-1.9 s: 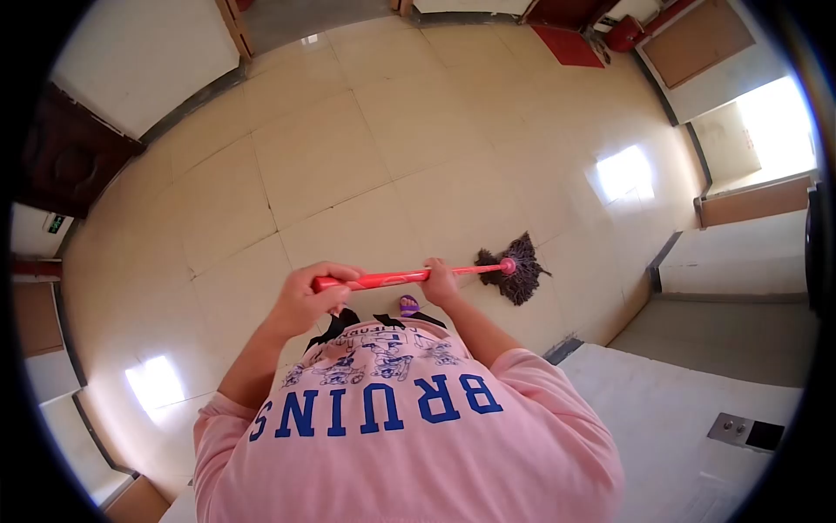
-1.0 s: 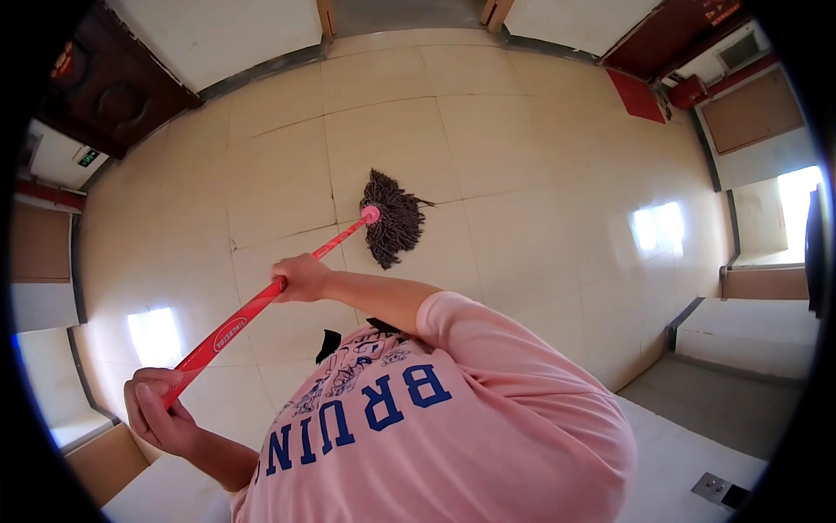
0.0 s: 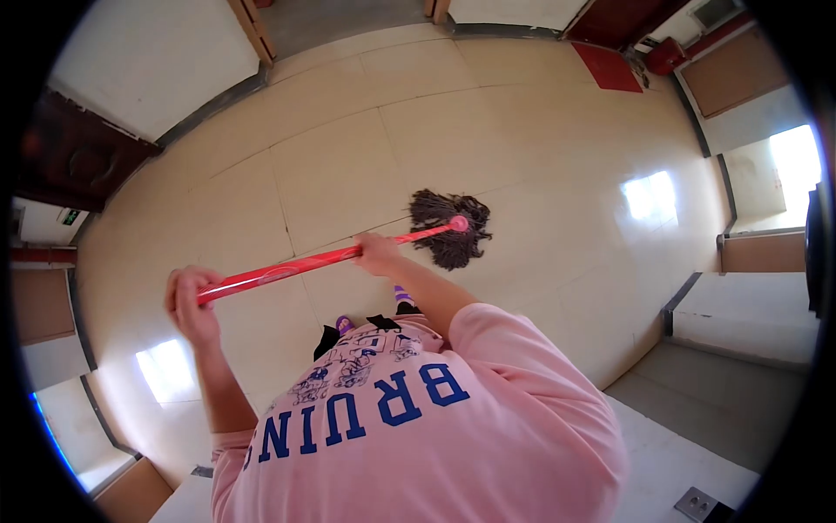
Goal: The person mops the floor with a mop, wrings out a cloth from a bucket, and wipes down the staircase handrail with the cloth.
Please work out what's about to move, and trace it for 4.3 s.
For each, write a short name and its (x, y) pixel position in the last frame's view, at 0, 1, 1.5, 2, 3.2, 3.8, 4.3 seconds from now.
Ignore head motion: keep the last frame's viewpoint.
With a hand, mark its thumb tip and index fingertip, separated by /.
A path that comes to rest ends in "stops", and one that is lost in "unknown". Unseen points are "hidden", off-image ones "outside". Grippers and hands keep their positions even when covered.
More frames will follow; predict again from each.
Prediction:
red-handled string mop: (402, 239) (444, 234) (320, 170) (174, 175) (237, 81) (363, 44) (372, 63)
left hand: (183, 275)/(201, 288) (365, 256)/(375, 237) (181, 211)/(186, 199) (70, 268)/(68, 260) (83, 153)/(85, 138) (236, 53)/(244, 44) (296, 59)/(303, 57)
right hand: (355, 261)/(358, 248) (442, 239)/(461, 224) (317, 205)/(329, 182) (186, 228)/(190, 206) (204, 147)/(214, 139) (333, 89)/(344, 85) (381, 97)/(390, 86)

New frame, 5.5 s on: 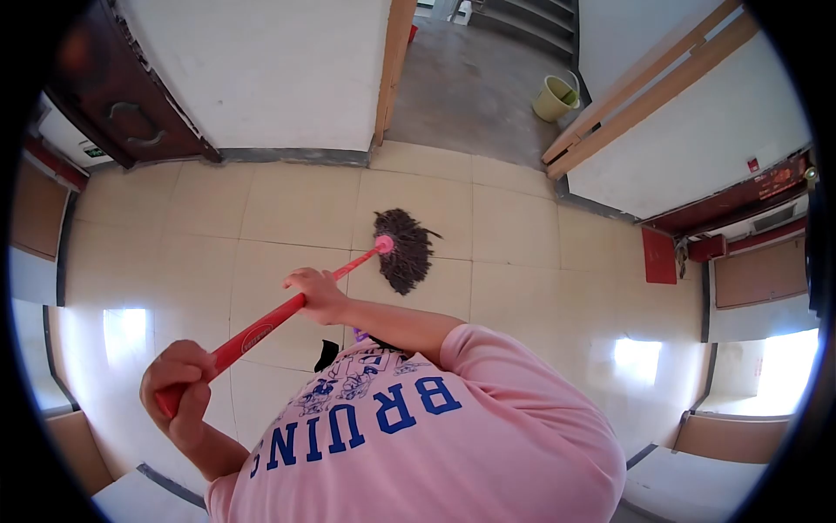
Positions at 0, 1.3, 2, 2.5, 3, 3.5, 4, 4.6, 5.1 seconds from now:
red-handled string mop: (338, 273) (450, 206) (491, 186) (458, 157) (381, 131) (382, 126) (440, 117) (527, 124) (556, 139)
left hand: (199, 386)/(193, 373) (351, 262)/(353, 250) (460, 225)/(464, 217) (399, 183)/(401, 171) (258, 138)/(262, 122) (246, 104)/(249, 118) (348, 58)/(349, 71) (467, 61)/(469, 67) (528, 117)/(529, 116)
right hand: (292, 310)/(289, 288) (384, 257)/(385, 245) (467, 213)/(471, 195) (417, 192)/(428, 172) (318, 179)/(320, 157) (322, 187)/(328, 181) (383, 162)/(384, 158) (475, 142)/(472, 142) (524, 164)/(525, 160)

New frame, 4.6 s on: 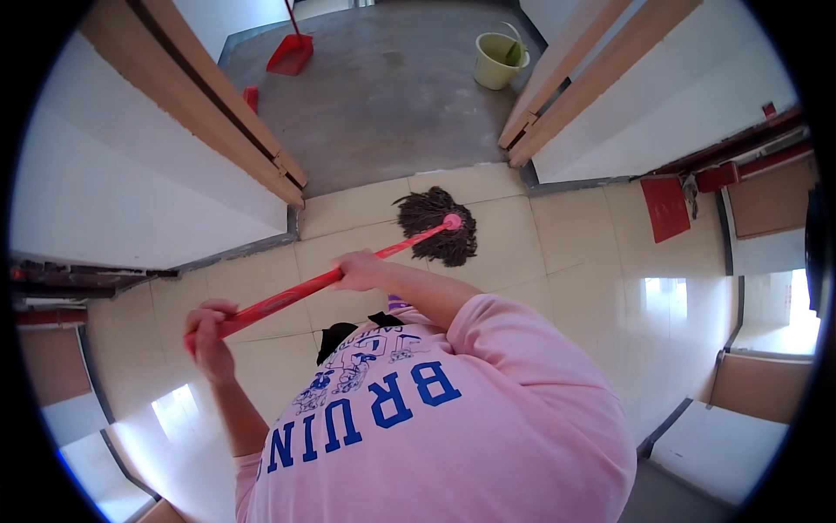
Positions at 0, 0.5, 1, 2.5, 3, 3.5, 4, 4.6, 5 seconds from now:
red-handled string mop: (384, 252) (457, 221) (375, 177) outside outside outside outside outside outside
left hand: (208, 319)/(217, 318) (361, 280)/(366, 269) (237, 206)/(242, 195) outside outside outside outside outside outside
right hand: (333, 291)/(336, 278) (433, 244)/(434, 236) (358, 212)/(362, 203) (281, 22)/(281, 4) (418, 87)/(425, 89) (445, 69)/(449, 75) outside outside outside

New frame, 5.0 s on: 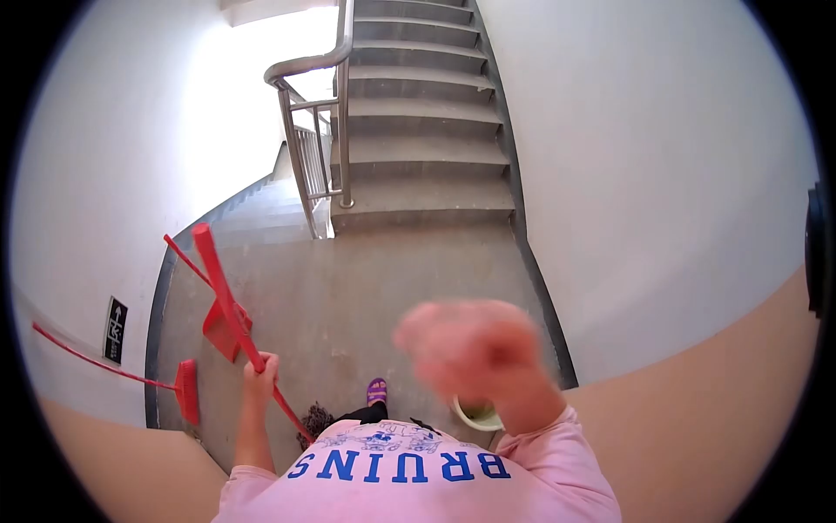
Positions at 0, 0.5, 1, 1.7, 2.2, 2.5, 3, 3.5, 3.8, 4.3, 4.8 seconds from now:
red-handled string mop: (259, 365) (353, 228) (552, 161) (612, 199) (629, 259) (624, 283) (624, 287) hidden hidden hidden hidden
left hand: (274, 357)/(275, 363) (366, 231)/(369, 206) (393, 207)/(399, 202) (423, 203)/(421, 202) (445, 232)/(437, 232) (418, 268)/(410, 269) (389, 275)/(383, 280) (364, 285)/(361, 291) (323, 298)/(324, 306) (289, 308)/(292, 314) (286, 273)/(289, 277)
right hand: (443, 382)/(427, 370) (339, 186)/(356, 186) (645, 108)/(625, 120) (666, 143)/(664, 154) (654, 239)/(656, 251) (656, 259)/(658, 269) (596, 281)/(601, 296) (478, 263)/(479, 266) (441, 244)/(441, 247) (378, 224)/(377, 227) (344, 187)/(344, 191)

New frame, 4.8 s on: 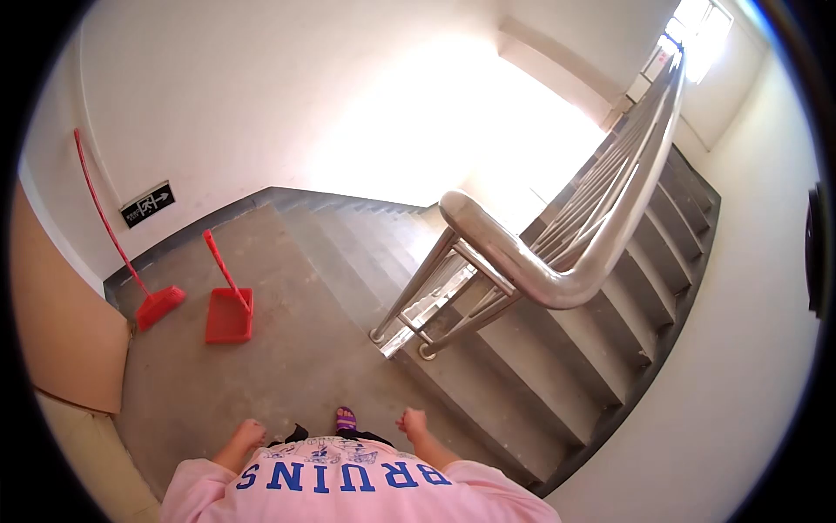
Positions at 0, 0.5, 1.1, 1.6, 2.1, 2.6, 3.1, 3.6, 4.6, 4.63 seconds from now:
left hand: (263, 431)/(264, 433) (284, 424)/(284, 424) (311, 339)/(317, 336) (280, 330)/(289, 335) (273, 326)/(281, 330) (271, 331)/(281, 334) (270, 330)/(278, 336) (257, 319)/(271, 324) (206, 365)/(218, 363) (200, 364)/(211, 362)
right hand: (405, 411)/(400, 415) (399, 382)/(395, 385) (326, 342)/(324, 343) (301, 339)/(289, 333) (294, 339)/(282, 328) (293, 343)/(280, 332) (290, 347)/(276, 332) (278, 364)/(266, 329) (243, 394)/(212, 365) (237, 394)/(206, 364)

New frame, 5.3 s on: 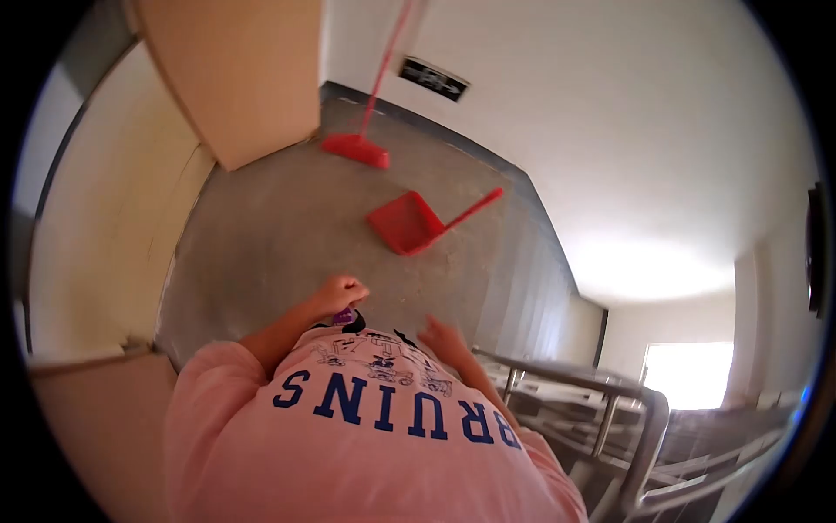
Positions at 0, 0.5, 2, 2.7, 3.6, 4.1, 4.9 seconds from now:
pale green plastic bucket: hidden (227, 440) (227, 440) (227, 440) (224, 458) (225, 450) (219, 469)
left hand: (365, 291)/(362, 300) (262, 331)/(267, 336) (306, 504)/(308, 500) (295, 499)/(297, 494) (265, 486)/(269, 483) (240, 475)/(238, 473) (233, 478)/(231, 479)
right hand: (421, 334)/(422, 319) (406, 304)/(408, 301) (218, 448)/(217, 443) (199, 429)/(201, 428) (223, 477)/(221, 479) (228, 444)/(224, 441) (236, 430)/(233, 421)

